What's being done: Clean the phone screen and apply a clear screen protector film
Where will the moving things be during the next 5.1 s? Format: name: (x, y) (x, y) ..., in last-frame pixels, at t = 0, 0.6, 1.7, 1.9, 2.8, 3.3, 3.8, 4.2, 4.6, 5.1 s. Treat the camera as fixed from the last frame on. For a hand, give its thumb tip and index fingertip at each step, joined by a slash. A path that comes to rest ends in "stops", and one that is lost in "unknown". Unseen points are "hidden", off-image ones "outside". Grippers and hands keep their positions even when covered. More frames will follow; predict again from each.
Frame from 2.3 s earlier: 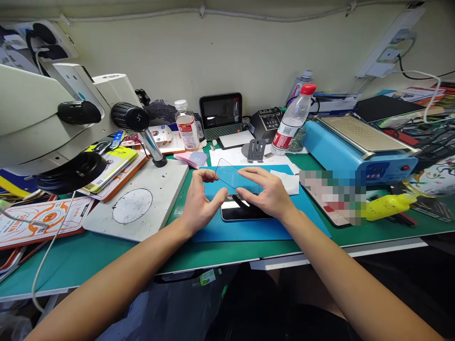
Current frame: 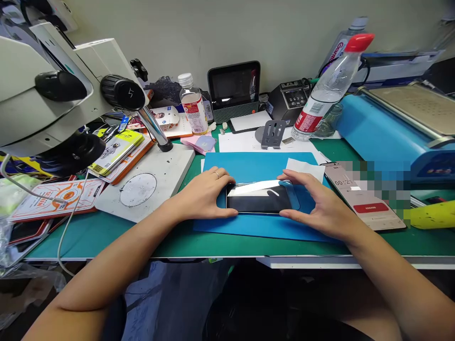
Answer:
right hand: (280, 209)/(280, 169) (280, 210)/(277, 174) (283, 214)/(278, 181) (283, 214)/(279, 180) (283, 214)/(277, 180) (283, 215)/(276, 183) (283, 215)/(276, 182) (283, 215)/(276, 182) (284, 215)/(276, 182) (284, 218)/(276, 183)

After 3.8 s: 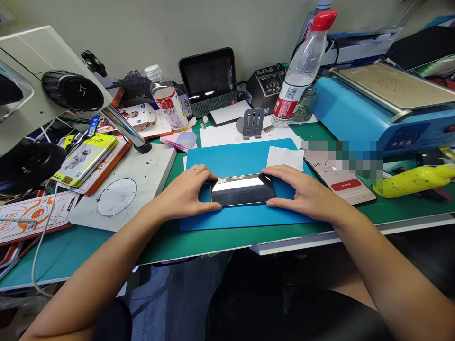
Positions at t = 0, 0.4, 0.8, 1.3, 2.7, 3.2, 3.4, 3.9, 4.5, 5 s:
clear screen protector: (243, 189) (243, 189) (243, 190) (244, 190) (242, 188) (238, 169) (234, 167) (237, 173) stops
black smartphone: (243, 191) (243, 191) (243, 191) (243, 191) (242, 189) (239, 170) (234, 167) (237, 173) stops
left hand: (222, 205)/(218, 184) (223, 206)/(218, 184) (223, 206)/(218, 183) (222, 206)/(219, 183) (220, 205)/(216, 180) (214, 187)/(212, 160) (213, 185)/(209, 151) (219, 189)/(214, 162) (219, 190)/(215, 164) (208, 185)/(212, 162)
right hand: (266, 202)/(259, 170) (266, 202)/(259, 170) (267, 202)/(259, 170) (268, 205)/(258, 171) (266, 199)/(258, 169) (263, 177)/(258, 141) (257, 174)/(254, 138) (260, 183)/(253, 147) (259, 184)/(247, 156) (258, 184)/(245, 155)

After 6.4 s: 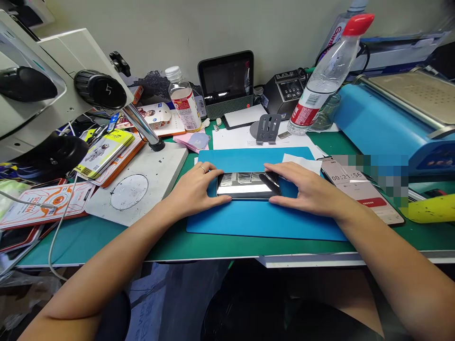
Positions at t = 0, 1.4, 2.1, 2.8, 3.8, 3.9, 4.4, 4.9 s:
left hand: (230, 198)/(225, 173) (232, 200)/(226, 173) (232, 203)/(227, 173) (231, 193)/(233, 181) stops
right hand: (270, 198)/(262, 164) (272, 200)/(261, 180) (271, 198)/(259, 185) (271, 190)/(259, 182) (270, 199)/(261, 173) (271, 198)/(261, 174) (269, 213)/(259, 176) (269, 202)/(258, 178)

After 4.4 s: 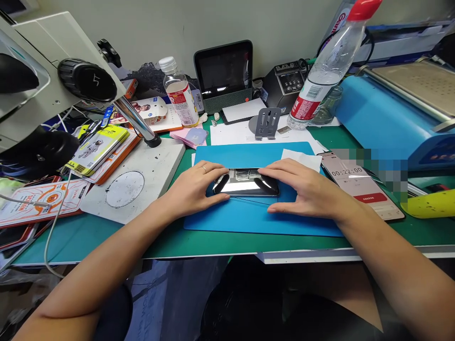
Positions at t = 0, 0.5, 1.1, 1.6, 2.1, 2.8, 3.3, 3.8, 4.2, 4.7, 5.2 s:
left hand: (227, 194)/(231, 172) (228, 196)/(230, 173) (228, 194)/(237, 157) (229, 194)/(230, 166) (227, 193)/(225, 163) stops
right hand: (267, 209)/(257, 171) (267, 198)/(256, 173) (283, 167)/(271, 178) (266, 198)/(258, 160) (266, 192)/(257, 165) (265, 194)/(257, 161) (267, 195)/(259, 161) (267, 194)/(259, 168) (268, 194)/(260, 167) (272, 193)/(262, 164) (269, 198)/(260, 176)

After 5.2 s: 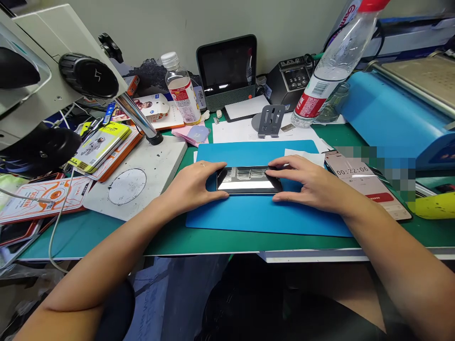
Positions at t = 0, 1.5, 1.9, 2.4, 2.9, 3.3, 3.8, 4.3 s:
white cleaning wipe: (306, 156) (299, 167) (298, 167) (299, 166) (296, 167) (292, 175) (277, 168) (270, 172)
right hand: (272, 197)/(263, 174) (300, 172)/(288, 171) (302, 171)/(292, 170) (313, 167)/(305, 168) (308, 172)/(302, 168) (303, 183)/(290, 172) (289, 169)/(275, 164) (282, 181)/(261, 174)

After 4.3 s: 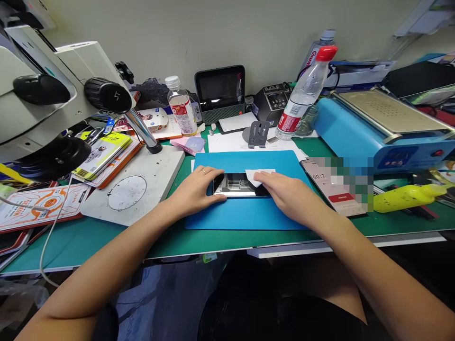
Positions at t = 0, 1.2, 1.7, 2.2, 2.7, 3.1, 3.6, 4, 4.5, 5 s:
black smartphone: (240, 186) (237, 186) (238, 187) (233, 186) (232, 186) (230, 188) (229, 187) (236, 186) (222, 185) (236, 186)
white cleaning wipe: (258, 177) (252, 183) (259, 188) (245, 178) (242, 176) (239, 178) (239, 177) (250, 186) (234, 180) (249, 187)
right hand: (269, 185)/(252, 180) (239, 211)/(242, 182) (249, 213)/(251, 188) (233, 202)/(237, 177) (231, 203)/(237, 179) (228, 204)/(233, 178) (232, 201)/(234, 179) (241, 211)/(242, 190) (221, 194)/(228, 184) (236, 205)/(241, 189)

